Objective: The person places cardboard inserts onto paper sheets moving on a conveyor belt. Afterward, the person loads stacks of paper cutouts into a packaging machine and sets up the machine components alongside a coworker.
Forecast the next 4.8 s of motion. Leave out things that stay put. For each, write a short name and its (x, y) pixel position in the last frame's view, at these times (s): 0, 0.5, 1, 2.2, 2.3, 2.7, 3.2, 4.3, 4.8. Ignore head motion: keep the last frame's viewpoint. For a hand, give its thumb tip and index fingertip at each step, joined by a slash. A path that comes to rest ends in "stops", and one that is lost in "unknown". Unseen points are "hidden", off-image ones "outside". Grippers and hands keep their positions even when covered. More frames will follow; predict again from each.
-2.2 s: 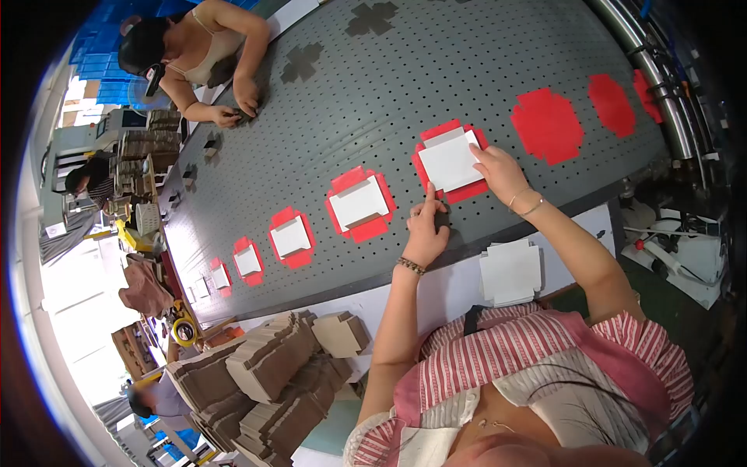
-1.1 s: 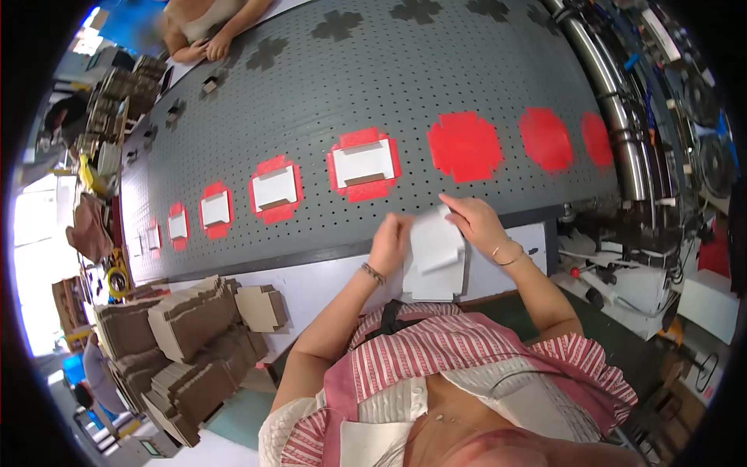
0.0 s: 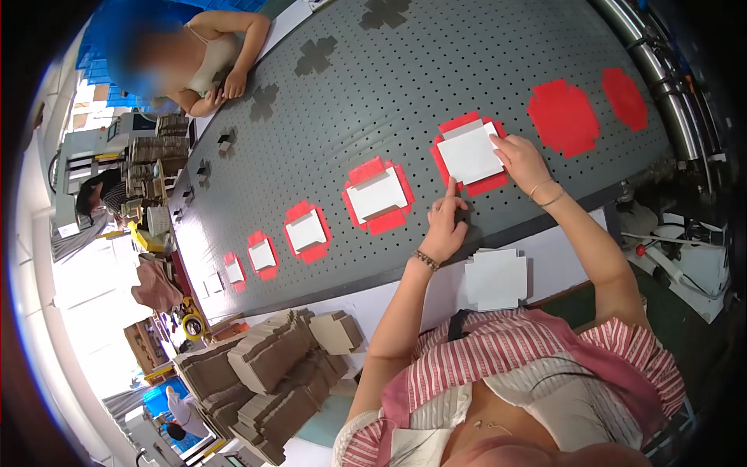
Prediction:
white cardboard insert: (469, 153) (463, 157) (441, 164) (411, 182) stops
white cardboard insert: (496, 279) (496, 279) (496, 279) (520, 132) (518, 134) (516, 134) (515, 132) (503, 160) (503, 160)
white cardboard insert: hidden hidden hidden (539, 265) (539, 265) (539, 265) (539, 265) (539, 265) (570, 267)
left hand: (456, 226)/(456, 181) (451, 227)/(449, 185) (430, 225)/(424, 200) (505, 204)/(509, 177) (505, 206)/(504, 169) (503, 206)/(497, 161) (498, 205)/(496, 163) (545, 242)/(550, 226) (548, 242)/(550, 227)
right hand: (499, 151)/(493, 136) (493, 155)/(487, 142) (467, 189)/(460, 167) (545, 133)/(535, 113) (542, 135)/(534, 115) (537, 139)/(531, 119) (534, 140)/(530, 124) (557, 241)/(545, 213) (565, 279)/(555, 265)

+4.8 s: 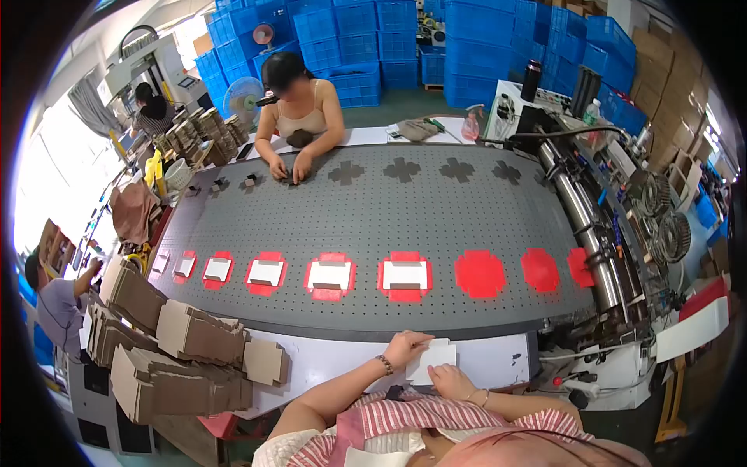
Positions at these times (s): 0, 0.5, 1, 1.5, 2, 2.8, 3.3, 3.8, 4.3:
white cardboard insert: (433, 361) (439, 351) (458, 261) (443, 268) (439, 272) (413, 274) (324, 265) stops
white cardboard insert: hidden hidden (430, 360) (430, 360) (430, 360) (430, 360) (442, 342) (474, 271) (447, 269)
left hand: (425, 348)/(431, 338) (415, 337)/(418, 333) (422, 303)/(427, 285) (418, 317)/(427, 286) (413, 313)/(423, 282) (422, 332)/(424, 317) (429, 326)/(427, 322) (426, 299)/(425, 287) (422, 312)/(429, 280)
right hand: (434, 382)/(428, 368) (456, 334)/(453, 321) (476, 274)/(473, 256) (461, 281)/(459, 267) (457, 281)/(455, 272) (423, 285)/(421, 255) (460, 322)/(455, 307) (496, 277)/(493, 263) (465, 273)/(462, 261)

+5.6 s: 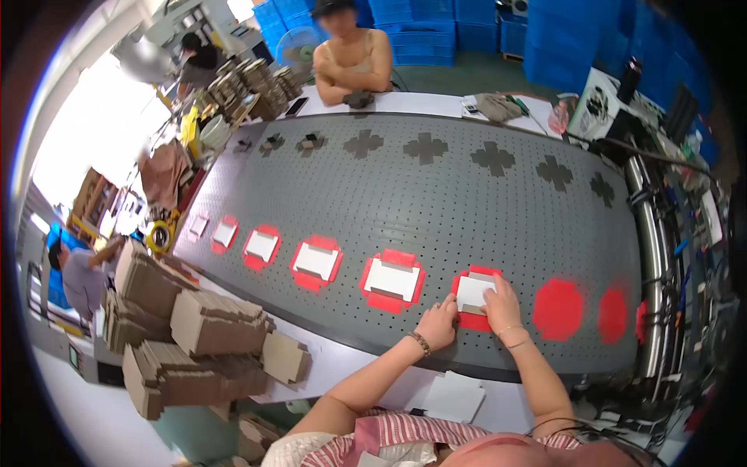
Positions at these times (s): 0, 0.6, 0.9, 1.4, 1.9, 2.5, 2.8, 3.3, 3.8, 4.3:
white cardboard insert: (477, 294) (456, 290) stops
white cardboard insert: (454, 398) (454, 398) (465, 355) (512, 301) (515, 301) (516, 300) (523, 301) (498, 292) (427, 288) (427, 288)
left hand: (447, 324)/(452, 308) (456, 382)/(456, 379) (450, 335)/(448, 330) (468, 346)/(488, 317) (465, 341)/(485, 317) (464, 339)/(485, 310) (470, 336)/(481, 324) (450, 357)/(458, 340) (439, 379)/(448, 368) (441, 383)/(448, 374)
right hand: (484, 309)/(486, 282) (492, 336)/(496, 320) (483, 365)/(486, 346) (529, 309)/(532, 292) (526, 313)/(529, 301) (524, 312)/(526, 300) (521, 316)/(526, 309) (491, 300)/(498, 274) (471, 370)/(475, 351) (449, 423)/(449, 400)

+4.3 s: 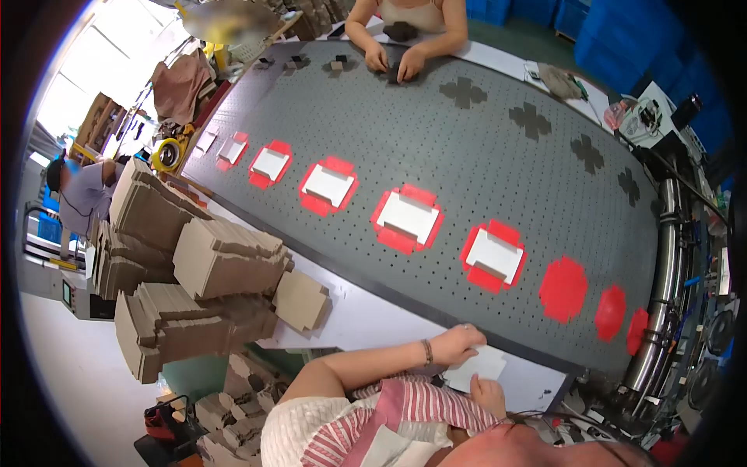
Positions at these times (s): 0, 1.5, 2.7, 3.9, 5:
white cardboard insert: (476, 367) (513, 315) (506, 263) (425, 239) (425, 239)
white cardboard insert: hidden (473, 369) (473, 369) (473, 369) (526, 273)
left hand: (474, 353)/(482, 344) (498, 287)/(492, 285) (462, 299)/(485, 266) (488, 353)/(492, 352) (486, 313)/(508, 279)
right hand: (469, 394)/(476, 371) (542, 322)/(546, 303) (526, 279)/(528, 265) (520, 293)/(525, 279) (545, 286)/(550, 270)

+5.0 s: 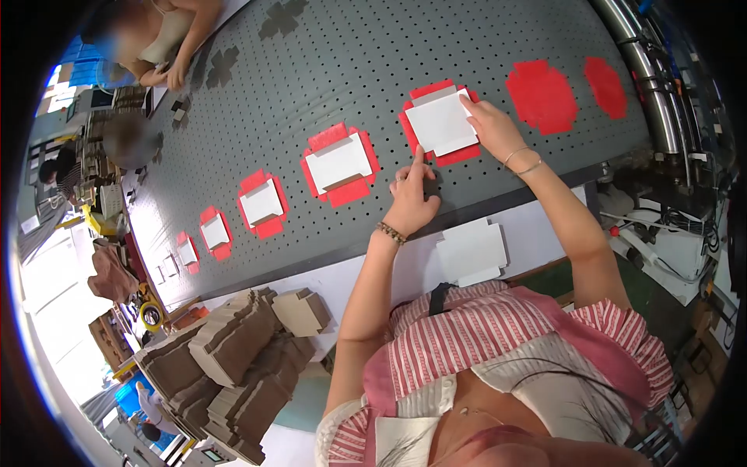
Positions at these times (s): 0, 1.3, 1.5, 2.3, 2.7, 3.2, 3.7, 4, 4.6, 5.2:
white cardboard insert: (441, 123) (412, 151) (430, 161) stops
white cardboard insert: (473, 252) (473, 252) (473, 252) (473, 252) (473, 252) (473, 252) (473, 252) (473, 252) (444, 258) (315, 198)
left hand: (428, 201)/(420, 151) (462, 243)/(458, 216) (477, 249)/(483, 231) (582, 261)/(601, 246) (605, 259)/(614, 242) (619, 221)/(611, 220) (626, 222)/(617, 220) (613, 221)/(610, 205) (423, 253)/(424, 235) (303, 215)/(297, 208)
right hand: (471, 120)/(462, 100) (429, 159)/(418, 122) (530, 187)/(540, 155) (693, 265)/(703, 262) (665, 266)/(671, 262) (642, 239)/(641, 240) (637, 235)/(636, 237) (640, 243)/(641, 240) (442, 294)/(438, 274) (354, 192)/(330, 172)

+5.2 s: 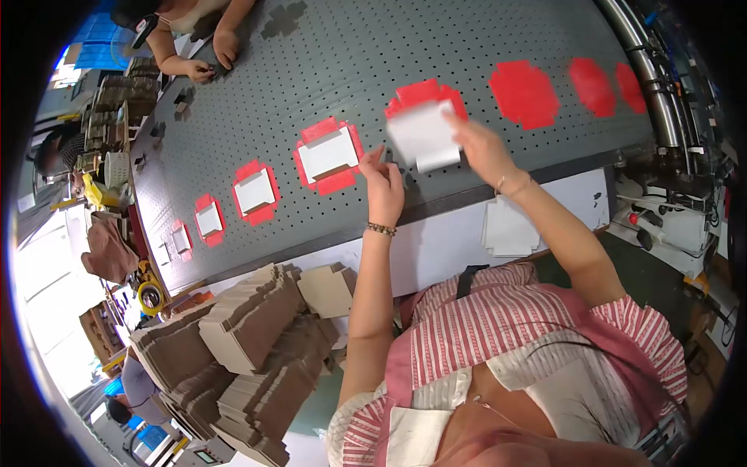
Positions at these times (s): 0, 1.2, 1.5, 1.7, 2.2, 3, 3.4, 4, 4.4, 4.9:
white cardboard insert: (425, 137) (390, 130) (371, 133) (365, 134) (330, 151) stops
white cardboard insert: (511, 228) (511, 228) (511, 228) (511, 228) (511, 228) (437, 115) (426, 120) (416, 125) (402, 130) (408, 127)
white cardboard insert: hidden hidden hidden hidden hidden (514, 229) (514, 229) (514, 229) (514, 229) (491, 174)
left hand: (390, 163)/(385, 156) (375, 192)/(373, 156) (355, 190)/(354, 176) (391, 185)/(391, 174) (493, 200)/(496, 197) (424, 179)/(416, 137) (413, 182)/(404, 141) (400, 179)/(394, 147) (465, 186)/(466, 176) (475, 163)/(471, 161)
right hand: (458, 139)/(446, 114) (419, 134)/(412, 118) (391, 158)/(393, 145) (374, 127)/(363, 105) (479, 123)/(473, 113) (467, 121)/(458, 100) (456, 128)/(449, 106) (439, 150)/(431, 128) (421, 133)/(403, 105) (527, 156)/(517, 139)

